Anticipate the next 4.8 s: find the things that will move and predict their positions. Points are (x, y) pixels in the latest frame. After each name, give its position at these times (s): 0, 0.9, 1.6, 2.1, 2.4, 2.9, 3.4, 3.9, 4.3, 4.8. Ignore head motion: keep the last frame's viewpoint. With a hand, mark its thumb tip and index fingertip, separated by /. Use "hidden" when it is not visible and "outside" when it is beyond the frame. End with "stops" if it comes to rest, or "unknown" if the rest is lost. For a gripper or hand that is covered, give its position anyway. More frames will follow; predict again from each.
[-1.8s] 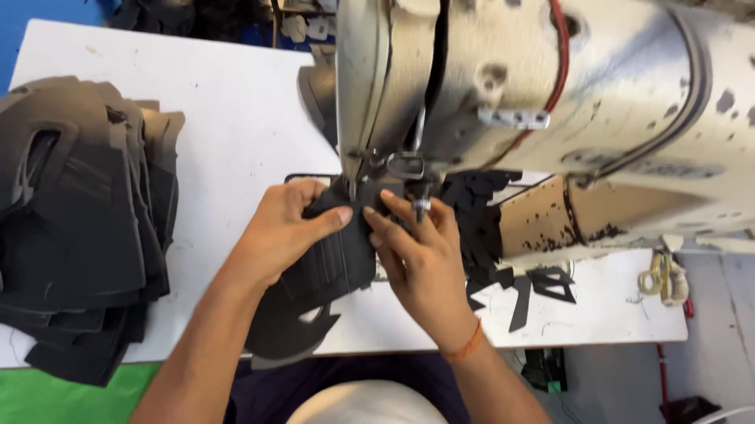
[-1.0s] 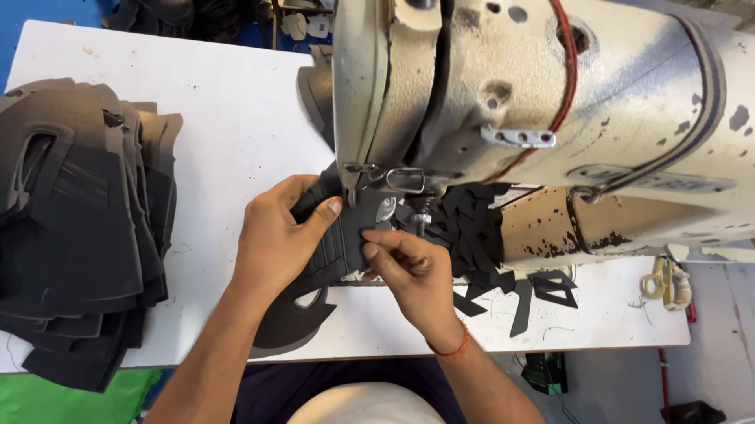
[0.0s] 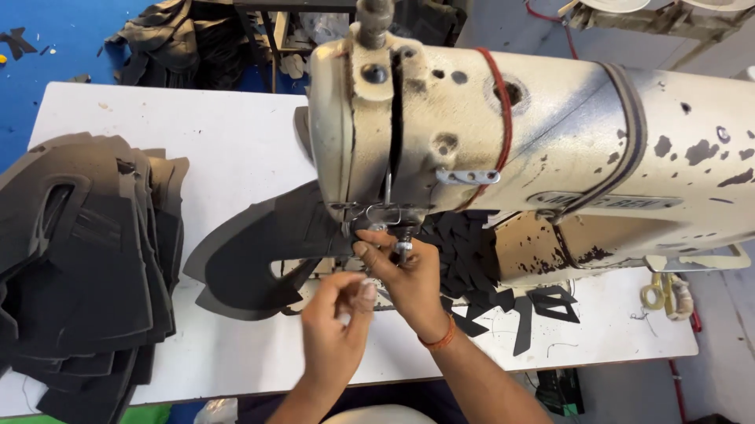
black shoe upper panel: (277, 241) (265, 175) (263, 173) (265, 173) (308, 157) (245, 201) stops
black shoe upper panel: (73, 253) (73, 253) (73, 253) (73, 253) (73, 253) (46, 255) (338, 346) (315, 327) (347, 352) (352, 365)
left hand: (359, 274)/(351, 272) (337, 212)/(344, 215) (337, 215)/(346, 210) (273, 232)/(257, 201) (285, 195)/(283, 187) (115, 227)/(60, 198) (322, 414)/(303, 355) (296, 390)/(284, 374) (329, 403)/(324, 396) outside/(326, 416)
right hand: (360, 246)/(360, 232) (397, 254)/(372, 226) (584, 271)/(632, 268) (431, 340)/(433, 327) (382, 351)/(381, 340) (373, 349)/(376, 343) (359, 381)/(361, 340) (431, 246)/(431, 233) (423, 242)/(420, 234) (434, 254)/(420, 236)

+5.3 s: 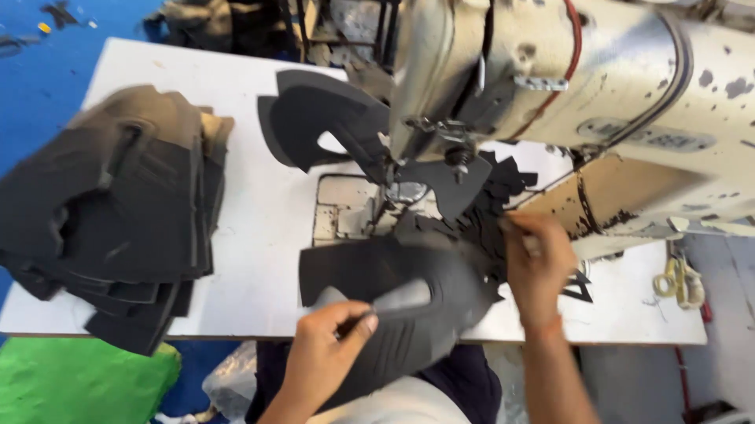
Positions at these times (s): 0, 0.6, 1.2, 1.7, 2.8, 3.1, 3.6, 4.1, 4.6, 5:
black shoe upper panel: (321, 118) (321, 118) (321, 118) (321, 118) (321, 118) (321, 118) (321, 118) (321, 118) (312, 167) (364, 66)
black shoe upper panel: (395, 294) (434, 277) (429, 285) (424, 298) (391, 228) (391, 236) (404, 232) (400, 239) (407, 227) (393, 222)
small black fabric strip: (503, 224) (465, 265) (420, 314) (424, 337) (380, 230) (379, 236) (376, 235) (378, 238) (387, 226) (377, 215)
left hand: (374, 322)/(371, 315) (404, 319)/(405, 298) (415, 328)/(408, 302) (416, 353)/(415, 336) (380, 197)/(380, 200) (376, 199)/(378, 201) (381, 203)/(383, 200) (379, 202)/(379, 198) (391, 193)/(389, 194) (379, 183)/(380, 180)
right hand: (497, 234)/(500, 230) (440, 344)/(433, 326) (431, 334)/(435, 318) (441, 350)/(445, 338) (407, 211)/(402, 185) (405, 213)/(401, 187) (617, 223)/(651, 215) (473, 202)/(473, 185) (383, 176)/(356, 131) (412, 169)/(410, 153)

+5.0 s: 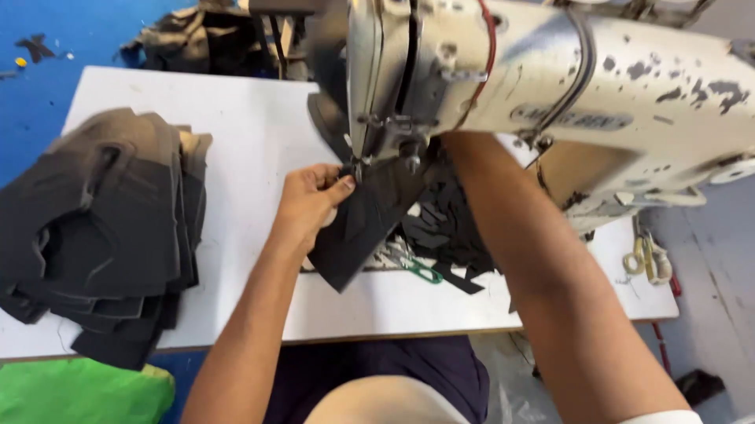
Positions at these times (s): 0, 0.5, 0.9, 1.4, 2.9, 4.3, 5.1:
black shoe upper panel: (333, 71) (325, 112) stops
small black fabric strip: (354, 212) (347, 225) (349, 223) (353, 228) (351, 225) (355, 213) (349, 201)
left hand: (353, 182)/(354, 179) (348, 189)/(348, 186) (350, 190)/(351, 187) (351, 192)/(351, 191) (353, 204)/(340, 201) (357, 195)/(355, 193) (351, 199)/(350, 185)
right hand: (387, 166)/(385, 151) (453, 152)/(450, 149) (373, 239)/(383, 211) (374, 244)/(387, 215) (364, 234)/(379, 211) (366, 229)/(381, 213) (375, 209)/(381, 190)

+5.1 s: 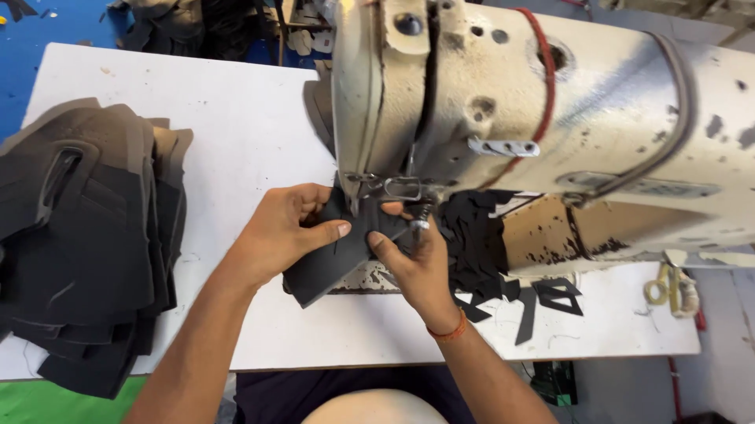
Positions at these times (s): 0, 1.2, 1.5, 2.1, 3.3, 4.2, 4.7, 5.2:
black shoe upper panel: (354, 236) (340, 200) (334, 187) (339, 189) (337, 284) (342, 275) (337, 272) (321, 263)
left hand: (345, 226)/(344, 206) (343, 211)/(334, 204) (340, 199)/(331, 197) (345, 189)/(333, 187) (321, 300)/(307, 265) (349, 224)/(346, 226) (355, 237)/(343, 227) (343, 226)/(342, 221)
right hand: (373, 238)/(382, 213) (368, 270)/(384, 224) (367, 257)/(380, 214) (365, 250)/(383, 208) (378, 276)/(369, 248) (386, 263)/(373, 230) (380, 271)/(383, 250) (370, 264)/(365, 249)

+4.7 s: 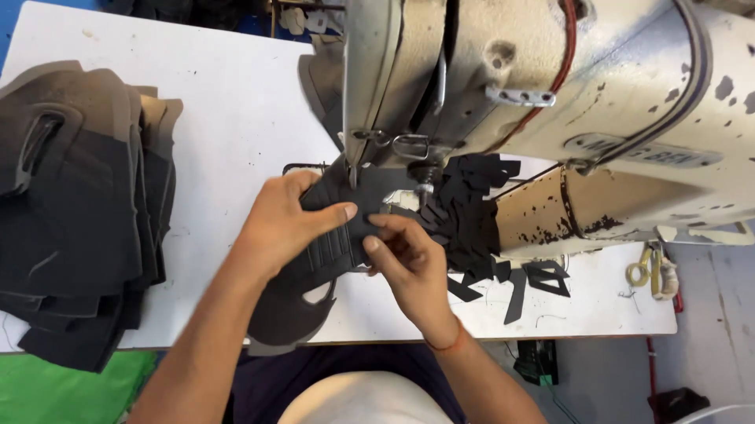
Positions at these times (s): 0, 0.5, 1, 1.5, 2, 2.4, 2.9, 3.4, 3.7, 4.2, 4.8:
black shoe upper panel: (330, 241) (314, 233) (306, 225) (296, 196) (253, 202) (259, 135) (256, 108) (247, 127) (255, 123) (305, 154) (271, 213)
black shoe upper panel: (59, 188) (59, 188) (59, 188) (59, 188) (59, 188) (59, 188) (59, 188) (59, 188) (59, 188) (59, 188) outside
left hand: (349, 207)/(335, 199) (336, 197)/(335, 193) (335, 179)/(337, 176) (328, 185)/(317, 169) (347, 205)/(351, 211) (338, 192)/(345, 204) (333, 171)/(341, 173) (330, 170)/(339, 168) (282, 195)/(270, 187) (270, 196)/(267, 184) (38, 185)/(17, 169)
right hand: (372, 242)/(375, 221) (363, 236)/(357, 222) (367, 214)/(361, 210) (366, 215)/(365, 206) (365, 216)/(365, 207) (361, 244)/(367, 213) (643, 241)/(665, 246) (610, 243)/(660, 238) (436, 306)/(444, 300) (359, 328)/(360, 322) (358, 328)/(361, 322)

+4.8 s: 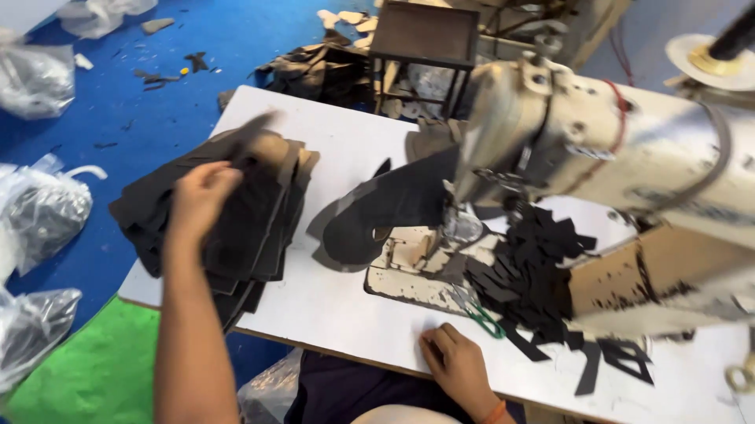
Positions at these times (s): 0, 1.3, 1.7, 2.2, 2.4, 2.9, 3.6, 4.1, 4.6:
black shoe upper panel: (195, 188) (431, 336) (453, 307) (467, 324) (472, 326) (465, 322) (470, 320) (471, 324) (472, 330)
small black fabric strip: hidden (566, 275) (452, 330) (450, 348) (453, 348) (466, 350) (475, 343) (470, 354) (469, 355)
left hand: (234, 178)/(222, 168) (408, 370)/(410, 357) (438, 333)/(441, 321) (439, 353)/(445, 335) (443, 351)/(446, 333) (448, 366)/(447, 347) (456, 362)/(463, 337) (462, 368)/(462, 346) (462, 367)/(463, 366)
right hand: (422, 344)/(425, 340) (565, 288)/(569, 289) (450, 368)/(474, 319) (450, 362)/(464, 326) (462, 369)/(466, 341) (486, 365)/(491, 352) (487, 357)/(496, 347) (487, 367)/(494, 358) (491, 368)/(494, 338)

